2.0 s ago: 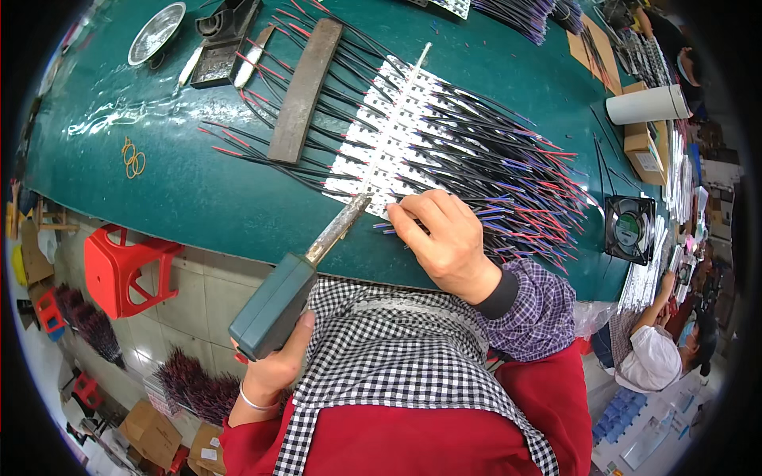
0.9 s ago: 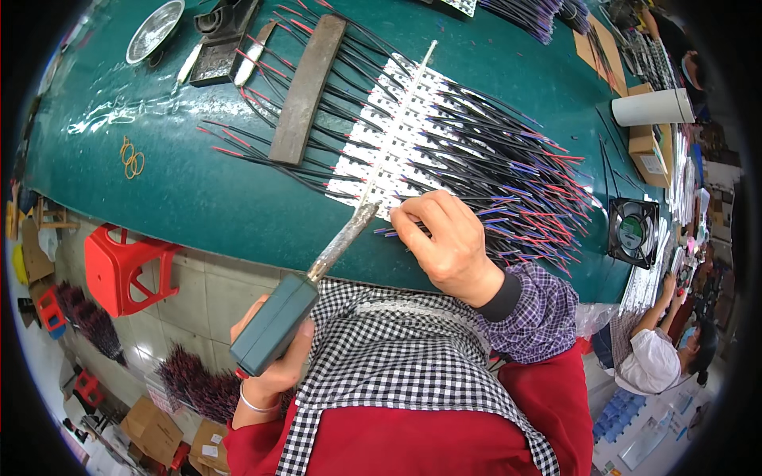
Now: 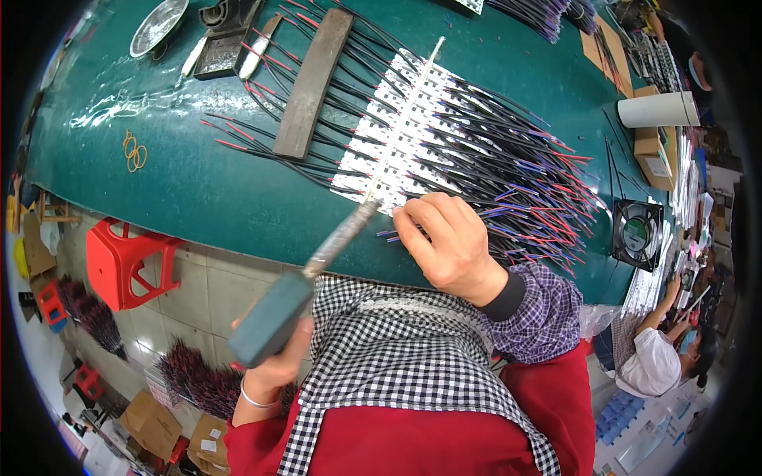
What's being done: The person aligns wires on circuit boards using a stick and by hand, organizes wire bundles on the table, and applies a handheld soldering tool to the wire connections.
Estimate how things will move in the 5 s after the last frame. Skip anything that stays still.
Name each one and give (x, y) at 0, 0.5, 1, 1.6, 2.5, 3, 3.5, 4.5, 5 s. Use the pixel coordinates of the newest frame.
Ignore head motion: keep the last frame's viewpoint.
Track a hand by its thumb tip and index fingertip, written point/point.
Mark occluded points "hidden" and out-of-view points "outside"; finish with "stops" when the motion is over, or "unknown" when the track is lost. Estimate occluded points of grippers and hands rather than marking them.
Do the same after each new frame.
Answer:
dark green soldering gun: (281, 309) (189, 244) (307, 317) (315, 311) (188, 121) (215, 65) (165, 88) (147, 101) (193, 69)
flat brown metal bar: (313, 82) (313, 82) (313, 82) (313, 82) (313, 82) (313, 82) (313, 82) (283, 60) (278, 60)
few purple-tipped black wires: (405, 234) (412, 238) (411, 234) (411, 235) (423, 247) hidden hidden hidden hidden
left hand: (301, 322)/(291, 308) (242, 287)/(216, 234) (322, 324)/(318, 312) (326, 320)/(321, 312) (208, 155)/(222, 142) (233, 92)/(221, 111) (177, 105)/(174, 126) (155, 125)/(161, 137) (286, 127)/(253, 123)
right hand: (411, 237)/(407, 214) (415, 237)/(409, 214) (416, 233)/(409, 212) (417, 230)/(407, 213) (431, 243)/(413, 212) (472, 176)/(463, 146) (461, 179)/(457, 152) (314, 109)/(316, 100) (452, 141)/(443, 121)

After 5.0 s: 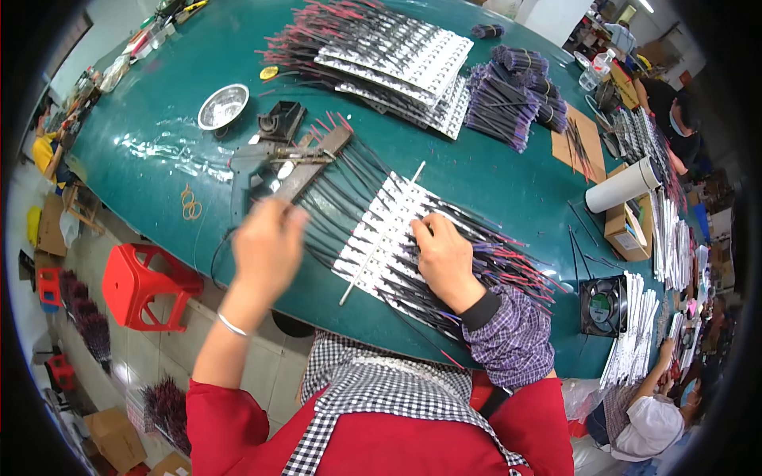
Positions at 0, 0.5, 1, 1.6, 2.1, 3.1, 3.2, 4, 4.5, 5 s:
thin pale stick: (382, 233) (380, 227) (291, 310) (280, 318) (294, 306) (321, 271) (323, 269) (369, 207) (448, 270) (472, 278)
left hand: (306, 222)/(283, 214) (352, 290)/(344, 273) (268, 368)/(269, 359) (259, 371)/(267, 369) (267, 360)/(267, 338) (287, 330)/(292, 309) (288, 328)/(293, 307) (346, 252)/(347, 232) (383, 318)/(407, 283) (426, 334)/(433, 299)
right hand: (424, 242)/(416, 227) (426, 239)/(414, 223) (393, 239)/(383, 229) (344, 258)/(341, 250) (353, 263)/(358, 244) (403, 244)/(409, 243) (404, 244)/(408, 243) (409, 257)/(405, 249) (526, 273)/(525, 257) (480, 131)/(481, 126)

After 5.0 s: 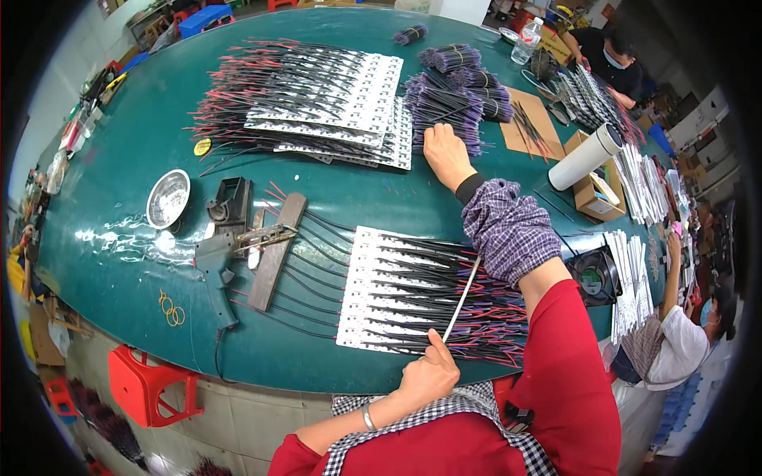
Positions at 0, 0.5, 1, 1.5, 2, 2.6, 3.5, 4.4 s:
dark green soldering gun: (215, 253) (215, 253) (215, 253) (215, 253) (215, 253) (215, 253) (265, 280) (301, 291)
thin pale stick: (464, 295) (480, 290) (473, 311) (417, 349) (333, 278) (333, 270) stops
bunch of purple-tipped black wires: (445, 129) (456, 130) (425, 183) (409, 215) (434, 192) (434, 235) (430, 241) (456, 163)
left hand: (436, 359)/(434, 328) (450, 350)/(451, 323) (449, 356)/(450, 324) (339, 397)/(364, 363) (325, 330)/(323, 302) (219, 308)/(199, 300) (296, 316)/(262, 276) (326, 317)/(303, 289)
right hand: (431, 145)/(432, 140) (447, 133)/(443, 126) (393, 203)/(395, 200) (396, 210)/(392, 202) (417, 197)/(410, 181) (417, 233)/(408, 219) (406, 245)/(399, 232) (443, 160)/(433, 145)

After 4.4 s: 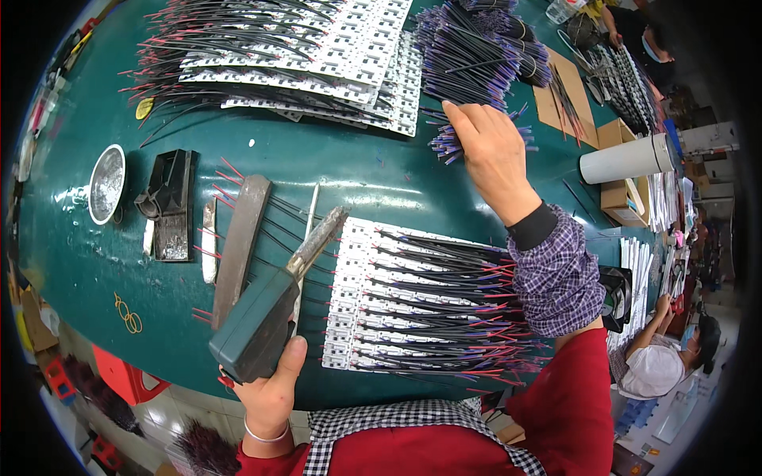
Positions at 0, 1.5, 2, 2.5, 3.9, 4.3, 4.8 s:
dark green soldering gun: (260, 317) (299, 317) (307, 314) (292, 321) (304, 317) (300, 312) (236, 328)
bunch of purple-tipped black wires: (479, 134) (422, 243) (418, 245) (417, 243) stops
left hand: (294, 341)/(263, 306) (326, 341)/(311, 323) (328, 333)/(316, 318) (321, 340)/(308, 327) (324, 337)/(314, 322) (320, 336)/(312, 324) (285, 350)/(259, 320)
right hand: (463, 128)/(451, 107) (399, 247)/(388, 230) stops

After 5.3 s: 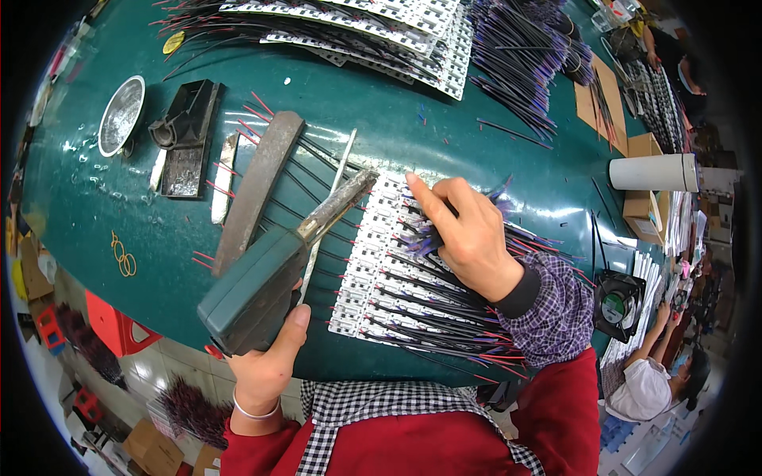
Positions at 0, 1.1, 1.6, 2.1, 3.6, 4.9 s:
dark green soldering gun: (258, 286) (313, 288) (286, 308) (312, 293) (268, 306) (297, 314)
bunch of purple-tipped black wires: (456, 223) (451, 222) (452, 223) (450, 222) (451, 240) (445, 235)
left hand: (303, 313)/(281, 272) (327, 311)/(323, 293) (315, 330)/(305, 310) (327, 315)/(321, 297) (299, 327)/(279, 292) (317, 336)/(309, 315)
right hand: (435, 216)/(415, 178) (424, 223)/(413, 205) (420, 224)/(418, 210) (423, 223)/(417, 209) (426, 237)/(406, 206) (419, 239)/(412, 224)

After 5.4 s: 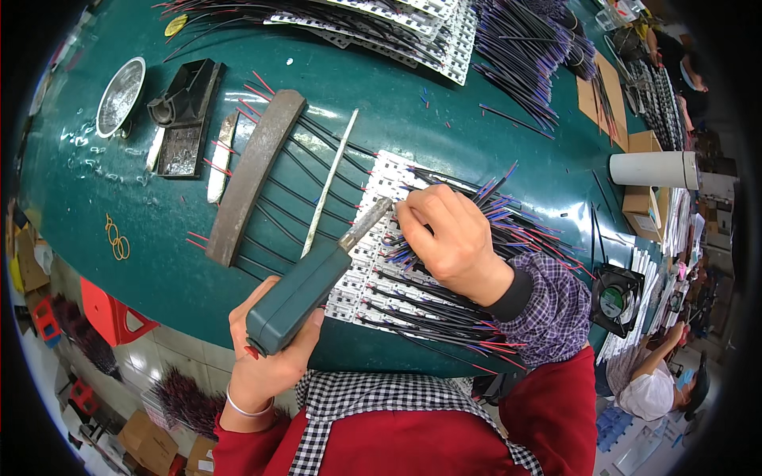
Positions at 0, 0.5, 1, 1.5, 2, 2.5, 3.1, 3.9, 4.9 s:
dark green soldering gun: (304, 292) (246, 285) (216, 272) (228, 289) (271, 300) (296, 303) (278, 316) (286, 314) (284, 321)
bunch of purple-tipped black wires: (444, 226) (462, 224) (535, 126) (464, 225) (449, 237) (446, 236) (445, 234) (443, 239) (438, 249)
left hand: (316, 316)/(310, 302) (296, 310)/(274, 274) (254, 295)/(224, 258) (275, 315)/(248, 272) (295, 325)/(280, 293) (316, 324)/(309, 304) (301, 336)/(290, 316) (306, 337)/(299, 324) (309, 341)/(295, 315)
right hand: (416, 227)/(408, 207) (428, 233)/(421, 208) (526, 97)/(526, 96) (434, 229)/(421, 199) (419, 237)/(409, 213) (415, 243)/(408, 217) (414, 244)/(409, 220) (409, 247)/(405, 226) (408, 257)/(399, 233)

